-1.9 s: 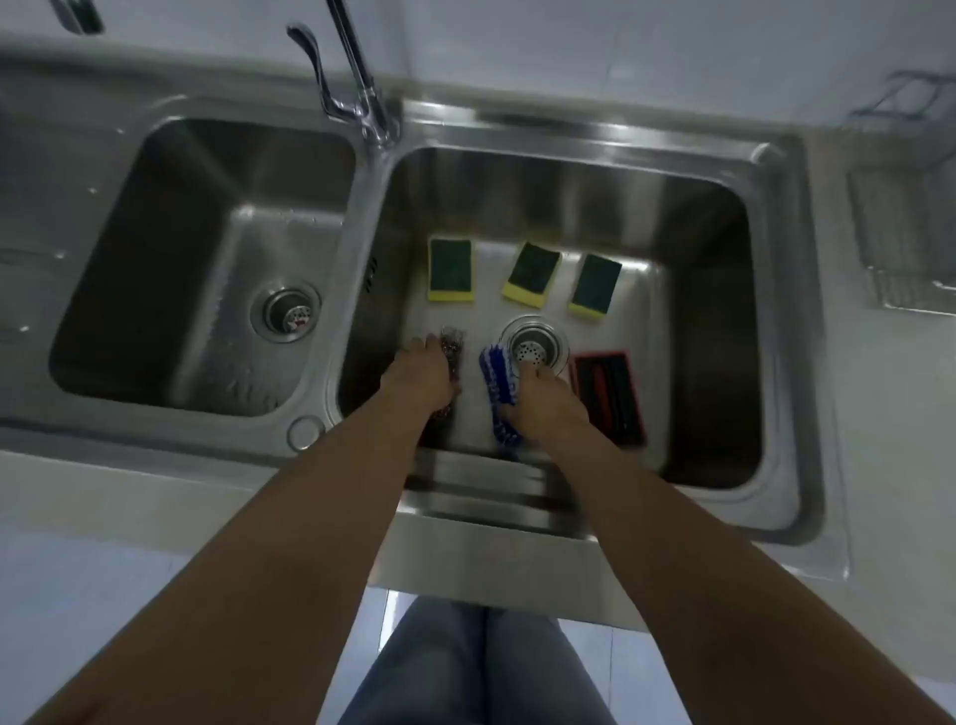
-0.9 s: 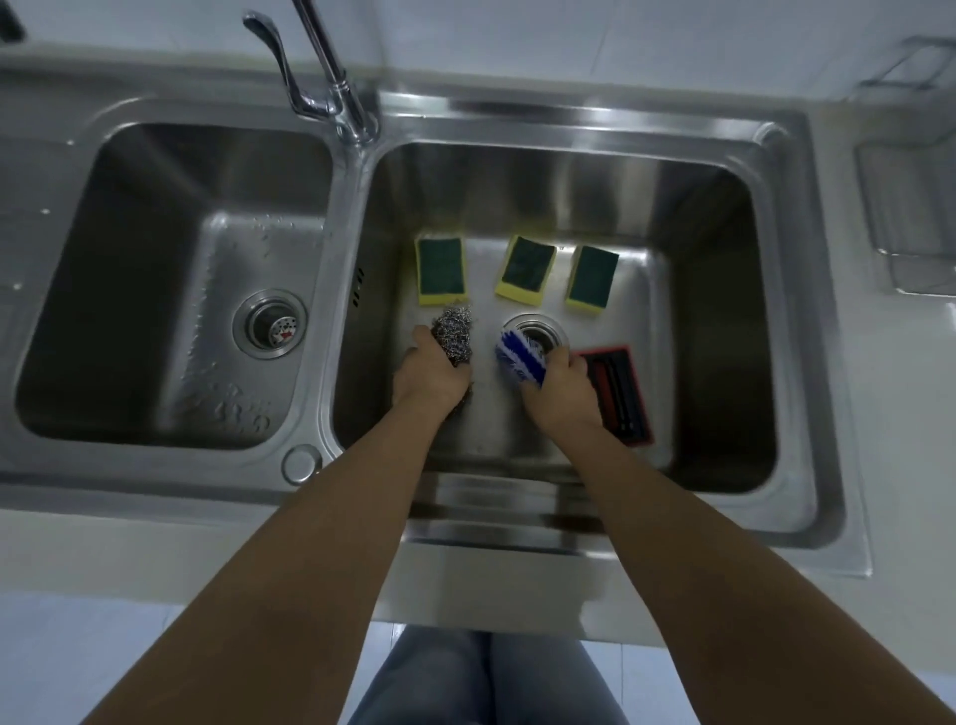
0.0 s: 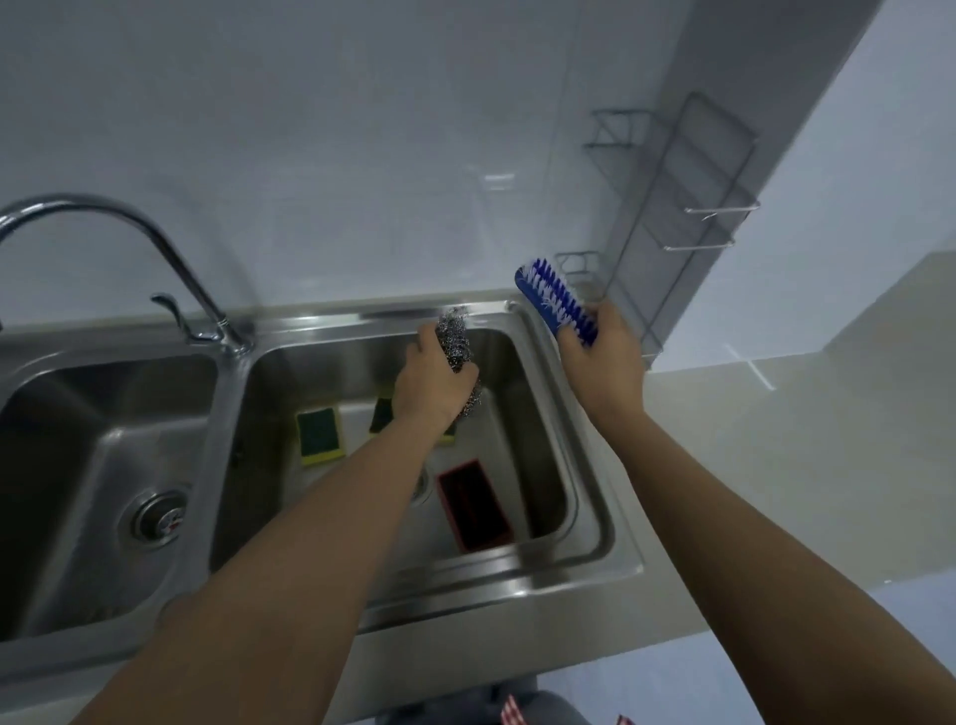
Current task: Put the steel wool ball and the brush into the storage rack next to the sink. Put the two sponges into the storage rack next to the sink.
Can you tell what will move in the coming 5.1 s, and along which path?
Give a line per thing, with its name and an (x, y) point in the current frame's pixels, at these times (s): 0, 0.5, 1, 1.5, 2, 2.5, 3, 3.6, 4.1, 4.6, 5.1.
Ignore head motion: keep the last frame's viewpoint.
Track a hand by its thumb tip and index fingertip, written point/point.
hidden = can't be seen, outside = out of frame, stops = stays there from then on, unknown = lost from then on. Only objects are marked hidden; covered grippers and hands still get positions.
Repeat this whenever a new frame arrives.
steel wool ball: (456, 348) (535, 292) (525, 284) (528, 283) (544, 258) (626, 161) (645, 183) (665, 206) stops
blue and white scrub brush: (556, 302) (702, 112) (670, 209) (682, 212) (679, 185) (704, 208) stops
left hand: (471, 363)/(438, 330) (554, 304)/(521, 276) (542, 299)/(508, 270) (546, 295)/(513, 265) (565, 265)/(529, 238) (644, 157)/(612, 116) (707, 153)/(684, 147) (685, 203)/(663, 166) (689, 201)/(664, 161) (502, 378)/(483, 345) (358, 476)/(342, 444)
right hand: (564, 322)/(577, 314) (711, 141)/(723, 145) (664, 201)/(679, 161) (681, 204)/(660, 189) (702, 181)/(694, 189) (714, 249)/(737, 198) (716, 251)/(737, 201) (710, 251)/(736, 200) (705, 256)/(740, 202) (570, 394)/(581, 355) (433, 467)/(439, 432)

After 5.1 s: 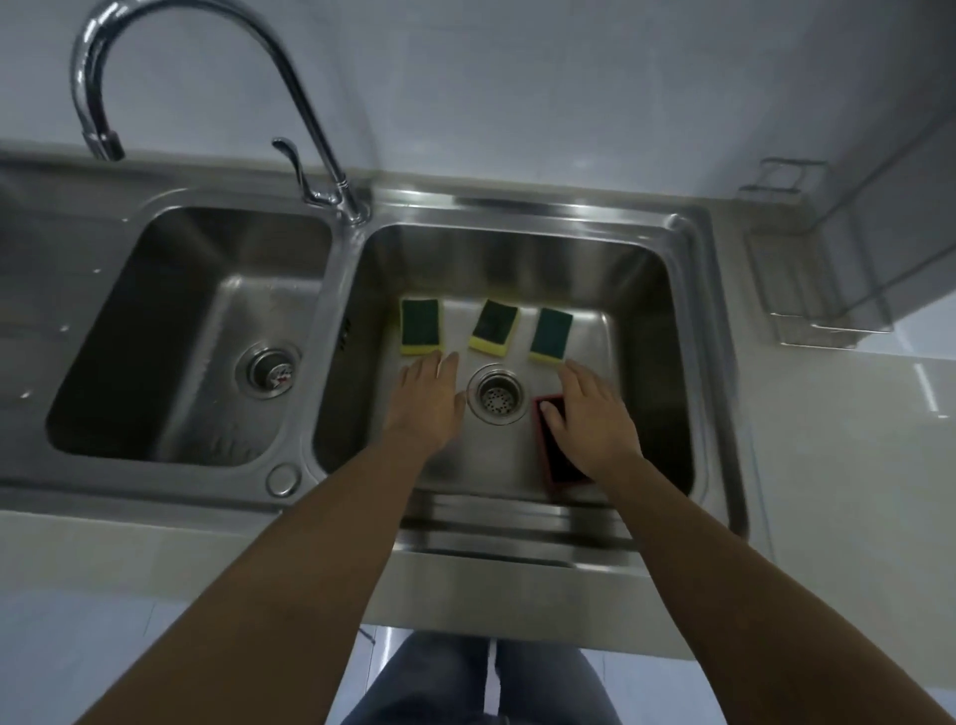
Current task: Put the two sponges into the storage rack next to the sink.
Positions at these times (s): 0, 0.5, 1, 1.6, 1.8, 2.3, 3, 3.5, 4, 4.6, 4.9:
green and yellow sponge: (421, 326) (421, 326) (424, 318) (497, 311) (547, 292) (644, 269) (646, 249) (674, 254) (750, 232) (839, 158) (823, 173)
green and yellow sponge: (494, 327) (494, 327) (499, 320) (581, 315) (652, 290) (836, 235) (785, 194) (804, 221) stops
left hand: (465, 388)/(452, 348) (444, 341)/(432, 310) (437, 340)/(434, 327) (511, 337)/(514, 305) (560, 323)/(565, 285) (657, 300)/(661, 263) (653, 281)/(657, 247) (683, 283)/(691, 247) (759, 266)/(764, 225) (852, 192)/(828, 149) (808, 218)/(801, 171)
right hand: (547, 400)/(560, 361) (485, 347)/(500, 317) (486, 346)/(494, 321) (574, 348)/(583, 320) (644, 325)/(656, 295) (822, 266)/(840, 238) (774, 224)/(785, 199) (813, 238)/(826, 211) (839, 310)/(850, 283) (848, 306)/(854, 276) (849, 307)/(854, 276)

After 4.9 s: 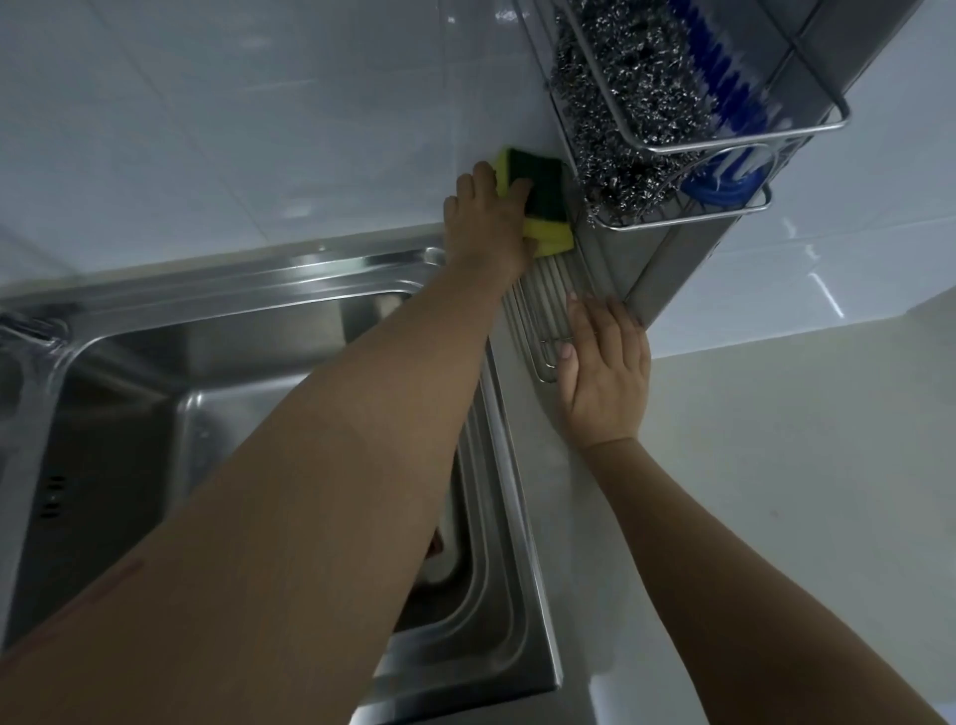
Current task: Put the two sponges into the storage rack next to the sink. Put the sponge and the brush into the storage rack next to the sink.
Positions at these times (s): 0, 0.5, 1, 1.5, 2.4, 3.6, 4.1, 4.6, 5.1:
green and yellow sponge: (356, 396) (356, 396) (356, 396) (356, 396) (356, 396) (301, 420) (295, 402) (393, 343) (393, 338)
red and black scouring brush: (436, 543) (436, 543) (436, 543) (436, 543) (436, 543) (397, 474) (387, 405) (576, 267) (563, 298)
left hand: (534, 238)/(515, 186) (516, 225)/(519, 187) (524, 255)/(549, 201) (527, 284)/(506, 233) (320, 506)/(305, 461) (316, 448)/(326, 428) (329, 441)/(328, 406) (422, 390)/(419, 348) (422, 384)/(418, 341)
right hand: (581, 337)/(586, 296) (580, 337)/(584, 297) (581, 337)/(584, 299) (578, 340)/(582, 300) (381, 523)/(388, 465) (396, 490)/(394, 445) (396, 428)/(399, 367) (590, 297)/(603, 233) (587, 314)/(590, 269)

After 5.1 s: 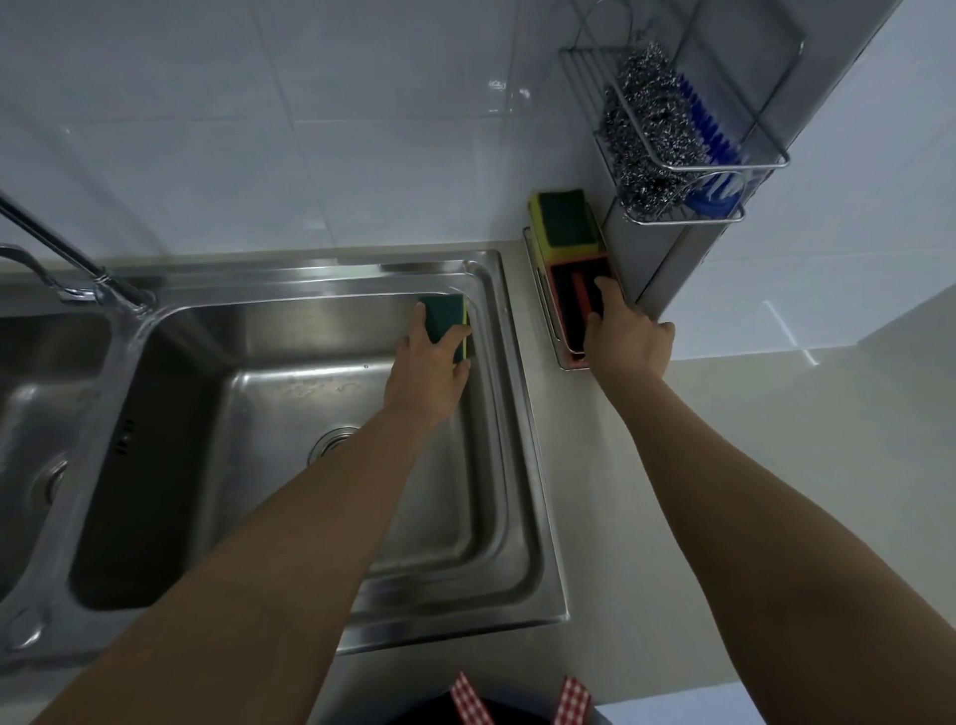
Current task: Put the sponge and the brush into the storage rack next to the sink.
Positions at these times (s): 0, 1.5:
green and yellow sponge: (444, 321) (562, 191)
left hand: (463, 362)/(462, 327) (575, 229)/(579, 186)
right hand: (603, 313)/(607, 279) (576, 351)/(591, 315)

